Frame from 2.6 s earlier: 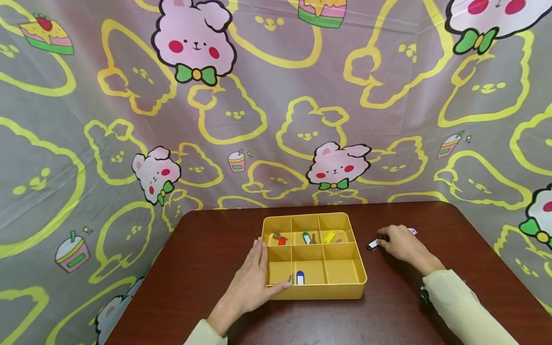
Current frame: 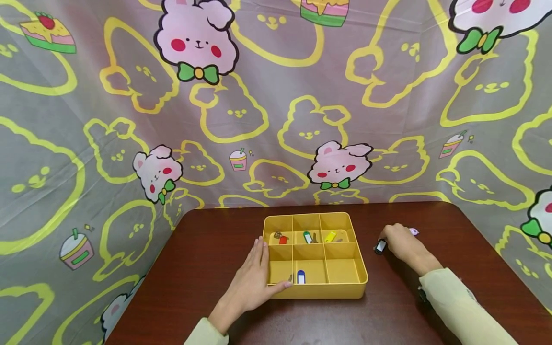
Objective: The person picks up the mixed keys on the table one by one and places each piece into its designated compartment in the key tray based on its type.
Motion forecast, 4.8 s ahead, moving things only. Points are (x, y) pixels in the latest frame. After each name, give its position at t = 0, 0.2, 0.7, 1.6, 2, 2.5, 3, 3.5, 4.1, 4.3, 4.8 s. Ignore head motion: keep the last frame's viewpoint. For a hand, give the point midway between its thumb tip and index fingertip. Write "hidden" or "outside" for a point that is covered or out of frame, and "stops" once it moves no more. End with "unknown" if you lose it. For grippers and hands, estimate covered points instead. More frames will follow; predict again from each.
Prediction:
key with black tag: (380, 246) (380, 246) (381, 246) (374, 242) (374, 241) (373, 236) (367, 228) (363, 224) (358, 221) (356, 219) (349, 217)
right hand: (387, 245) (388, 245) (394, 244) (387, 239) (382, 234) (375, 227) (372, 221) (369, 215) (364, 212) (363, 210) (354, 207)

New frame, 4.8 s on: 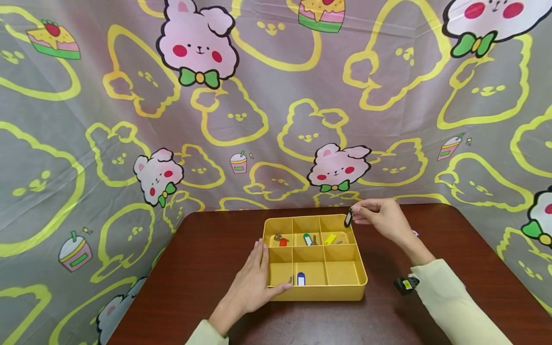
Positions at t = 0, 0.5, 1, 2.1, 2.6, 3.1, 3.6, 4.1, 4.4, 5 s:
key with black tag: (348, 219) (341, 218) (333, 220) (310, 227) (300, 231) (289, 238) (281, 250) (279, 255) (279, 257) (276, 260)
right hand: (353, 209) (346, 208) (337, 211) (313, 218) (302, 223) (290, 228) (281, 240) (278, 244) (278, 247) (274, 252)

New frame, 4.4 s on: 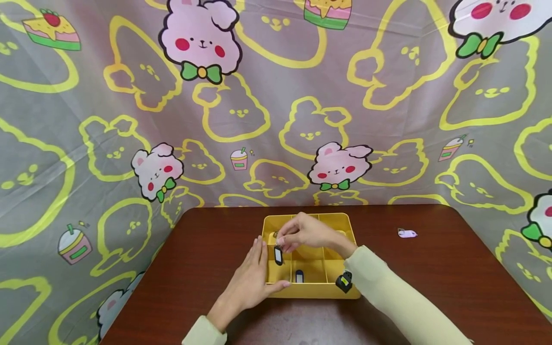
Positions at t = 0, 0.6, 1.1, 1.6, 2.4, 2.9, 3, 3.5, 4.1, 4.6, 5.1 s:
key with black tag: (279, 255) (276, 258) (274, 259) (273, 276) stops
right hand: (277, 245) (274, 249) (272, 252) (272, 253) (285, 248) (296, 244) (299, 242) (311, 243) (330, 240) (351, 237) (364, 231)

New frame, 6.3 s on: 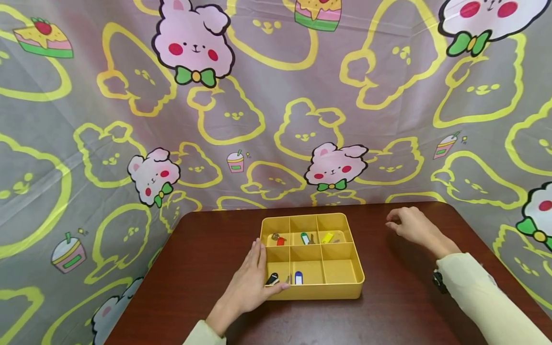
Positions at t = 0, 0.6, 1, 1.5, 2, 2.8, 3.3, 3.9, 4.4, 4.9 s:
right hand: (387, 224) (392, 226) (393, 227) (397, 230) (398, 232) (397, 235) stops

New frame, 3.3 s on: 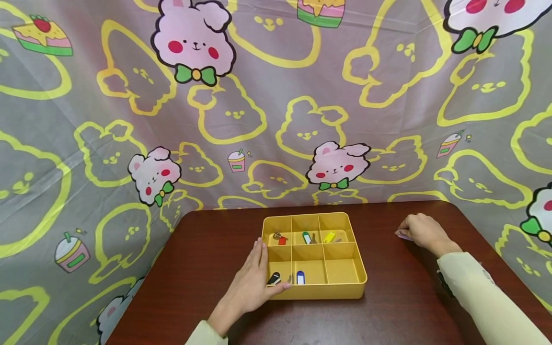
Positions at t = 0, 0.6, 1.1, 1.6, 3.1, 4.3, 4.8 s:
key with lilac tag: (402, 235) (403, 236) (402, 236) (402, 239) (379, 224) (369, 217) (362, 220)
right hand: (399, 234) (401, 236) (406, 237) (403, 236) (384, 219) (374, 210) (366, 214)

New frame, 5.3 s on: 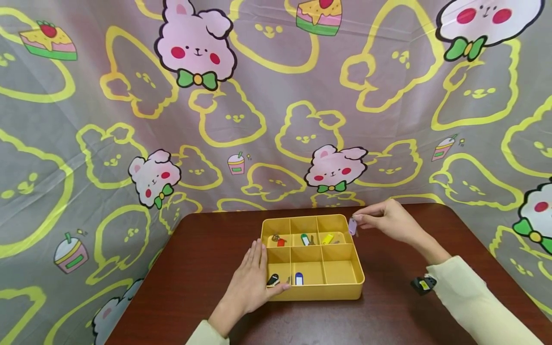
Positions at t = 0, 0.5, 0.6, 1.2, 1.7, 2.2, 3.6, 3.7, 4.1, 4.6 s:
key with lilac tag: (353, 226) (345, 233) (343, 234) (335, 245) (333, 248) (336, 250) (329, 271) stops
right hand: (355, 221) (347, 226) (345, 228) (336, 238) (333, 242) (336, 244) (333, 248) (334, 247) (337, 244) (338, 241)

